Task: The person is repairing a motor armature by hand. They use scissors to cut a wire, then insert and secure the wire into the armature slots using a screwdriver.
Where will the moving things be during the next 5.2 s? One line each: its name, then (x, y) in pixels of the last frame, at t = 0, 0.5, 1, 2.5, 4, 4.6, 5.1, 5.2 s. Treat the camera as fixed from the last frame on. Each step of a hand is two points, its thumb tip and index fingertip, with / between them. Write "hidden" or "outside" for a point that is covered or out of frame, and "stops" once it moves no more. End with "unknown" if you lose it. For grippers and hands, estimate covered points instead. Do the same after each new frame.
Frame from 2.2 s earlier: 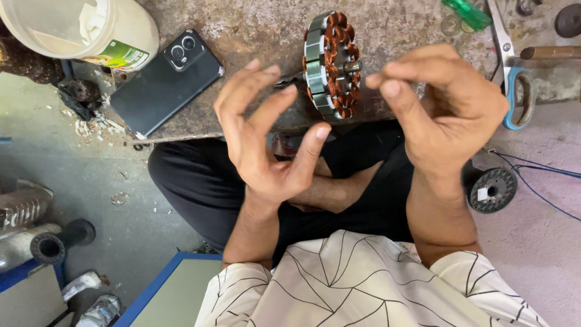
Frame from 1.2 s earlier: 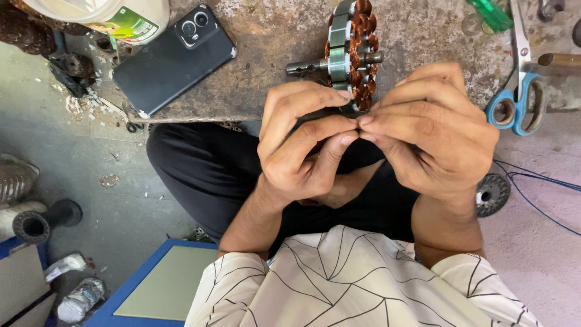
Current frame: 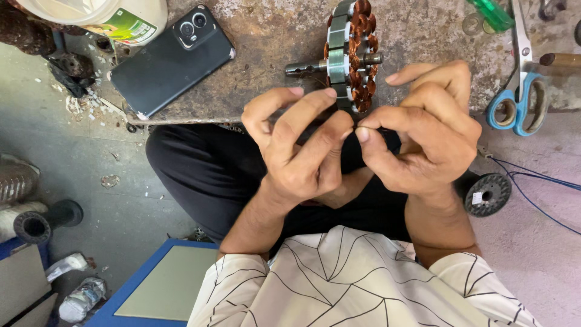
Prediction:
thin copper wire: (354, 130) (376, 75) (373, 72) (362, 66) (302, 76) (311, 74) stops
left hand: (345, 126)/(342, 115) (320, 85)/(312, 78) (323, 83)/(325, 68) (326, 77)/(326, 65) (283, 92)/(280, 86) (307, 104)/(285, 57) (329, 86)/(315, 51) (330, 85)/(314, 50)
right hand: (360, 125)/(369, 115) (383, 64)/(391, 62) (378, 68)/(386, 61) (376, 71)/(380, 63) (371, 84)/(386, 68) (368, 89)/(374, 76) (370, 98)/(368, 72) (371, 99)/(371, 76)

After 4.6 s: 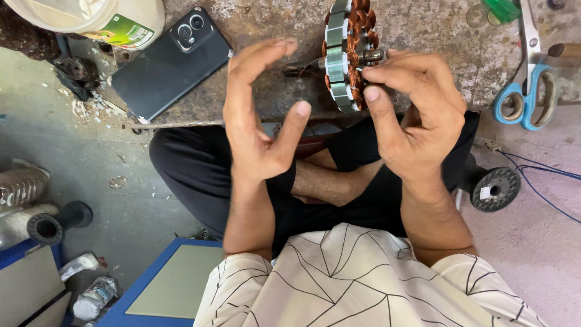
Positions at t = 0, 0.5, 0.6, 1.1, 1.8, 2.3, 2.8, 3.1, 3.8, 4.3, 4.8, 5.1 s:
thin copper wire: (304, 69) (304, 69) (304, 69) (304, 69) (308, 72) (308, 73) (311, 68) (312, 64) (313, 62) (316, 66) (318, 62) (319, 59)
left hand: (304, 102)/(280, 54) (327, 83)/(311, 47) (328, 82)/(310, 46) (328, 80)/(302, 42) (327, 77)/(302, 43) (326, 77)/(301, 44) (316, 76)/(289, 47) (314, 77)/(297, 53) (318, 76)/(307, 55) (318, 78)/(312, 60) (318, 71)/(313, 61) (318, 72)/(311, 61)
right hand: (366, 85)/(372, 71) (368, 94)/(366, 68) (369, 95)/(368, 71) (372, 70)/(391, 44) (370, 62)/(398, 47) (371, 59)/(395, 44) (365, 76)/(370, 67) (347, 104)/(365, 67) (339, 108)/(364, 65) (338, 112)/(360, 73) (340, 109)/(362, 68) (359, 81)/(381, 42)

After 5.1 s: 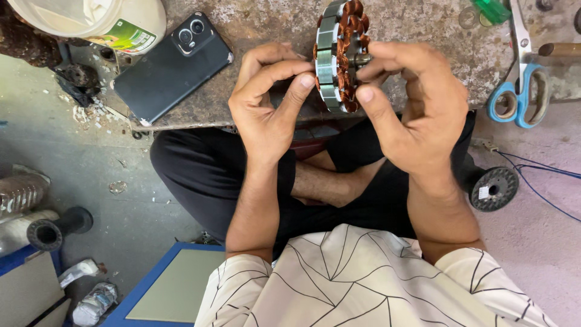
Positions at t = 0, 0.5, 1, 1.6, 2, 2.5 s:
copper-wound motor armature: (341, 55) (350, 48) (355, 46) (355, 60) stops
thin copper wire: (313, 69) (313, 66) (303, 80) (311, 69) (357, 135) (354, 126)
left hand: (316, 78)/(309, 67) (313, 72)/(305, 63) (296, 61)/(289, 57) (309, 69)/(296, 58) (370, 156)/(359, 140) (363, 127)/(352, 123)
right hand: (356, 85)/(376, 49) (371, 64)/(377, 39) (374, 66)/(390, 41) (410, 75)/(439, 24) (368, 139)/(375, 123) (364, 135)/(373, 118)

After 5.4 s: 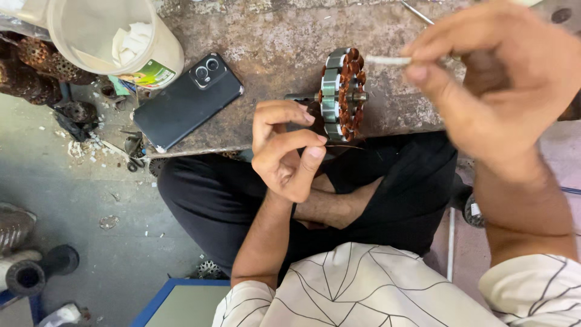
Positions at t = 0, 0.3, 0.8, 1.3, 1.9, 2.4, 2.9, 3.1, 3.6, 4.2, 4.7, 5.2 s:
copper-wound motor armature: (342, 94) (342, 94) (342, 94) (342, 94) (342, 94) (357, 102) (357, 109) (356, 109) (358, 111) (358, 112) (361, 109) (367, 110)
thin copper wire: (343, 146) (339, 147) (345, 151) (343, 150) (361, 153) stops
small white insulating sleeve: (389, 61) (364, 116) (368, 126) (384, 157) hidden hidden hidden hidden hidden hidden hidden hidden
green-handled screwdriver: (418, 13) (418, 13) (418, 13) (418, 13) (418, 13) (478, 72) (424, 136) (420, 136) (423, 138) (421, 136) (443, 121) (451, 115)
left hand: (324, 147)/(321, 139) (318, 147)/(316, 138) (322, 150)/(320, 141) (326, 149)/(323, 142) (328, 160)/(328, 142) (335, 139)/(320, 118) (339, 139)/(327, 114) (339, 140)/(328, 115) (339, 141)/(329, 116) (341, 143)/(329, 117) stops
right hand: (409, 64)/(423, 53) (381, 118)/(394, 111) (382, 127)/(395, 119) (415, 163)/(427, 161) (441, 86)/(467, 57) (472, 94)/(485, 77) (441, 156)/(469, 146) (434, 161)/(459, 154) (432, 167)/(459, 158) (421, 164)/(443, 158) (423, 154)/(446, 155) (430, 164)/(452, 160)

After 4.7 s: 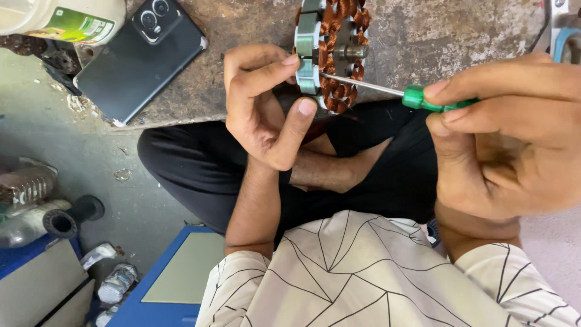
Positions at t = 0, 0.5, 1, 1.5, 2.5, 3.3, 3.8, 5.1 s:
green-handled screwdriver: (414, 96) (425, 93) (418, 97) (431, 81) (408, 93) hidden hidden outside
left hand: (311, 98)/(288, 65) (314, 103)/(291, 68) (313, 106)/(288, 74) (315, 110)/(288, 78) (313, 111)/(288, 81) (311, 113)/(283, 80) (311, 116)/(282, 82) (306, 103)/(286, 73)
right hand: (424, 116)/(458, 117) (436, 128)/(467, 124) (429, 139)/(448, 138) (442, 115)/(471, 105) (425, 125)/(434, 136) (477, 54)/(475, 52) (424, 179)/(427, 167) (354, 87)/(354, 74)

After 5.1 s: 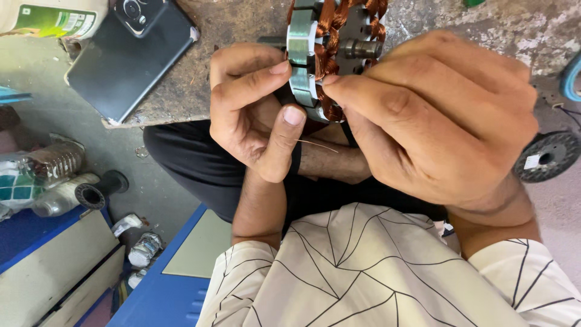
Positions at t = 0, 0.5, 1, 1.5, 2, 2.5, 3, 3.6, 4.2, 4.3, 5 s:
copper-wound motor armature: (334, 53) (329, 49) (323, 42) (323, 42) (323, 42) (321, 45) (323, 46) (323, 45) (318, 47) stops
thin copper wire: (316, 144) (316, 144) (323, 139) (315, 143) (357, 96) (359, 95) (356, 95) (343, 79) (303, 78) (297, 78) (256, 76)
small white insulating sleeve: (320, 82) (311, 73) (309, 62) (309, 62) (309, 62) (310, 63) (313, 64) (323, 66) (321, 67) (321, 68) (308, 69)
left hand: (299, 108)/(276, 73) (283, 89)/(257, 58) (305, 143)/(267, 120) (315, 158)/(281, 154) (272, 82)/(257, 64) (277, 76)/(267, 54) (283, 72)/(271, 57) (286, 67)/(274, 59) (284, 71)/(271, 63) (283, 71)/(270, 63) (257, 66)/(240, 62)
right hand: (354, 93)/(353, 79) (356, 89)/(360, 72) (326, 143)/(346, 123) (318, 137)/(338, 117) (377, 67)/(397, 47) (372, 65)/(392, 50) (365, 69)/(386, 53) (350, 105)/(389, 61) (328, 95)/(357, 58) (327, 105)/(368, 64) (345, 80)/(341, 77)

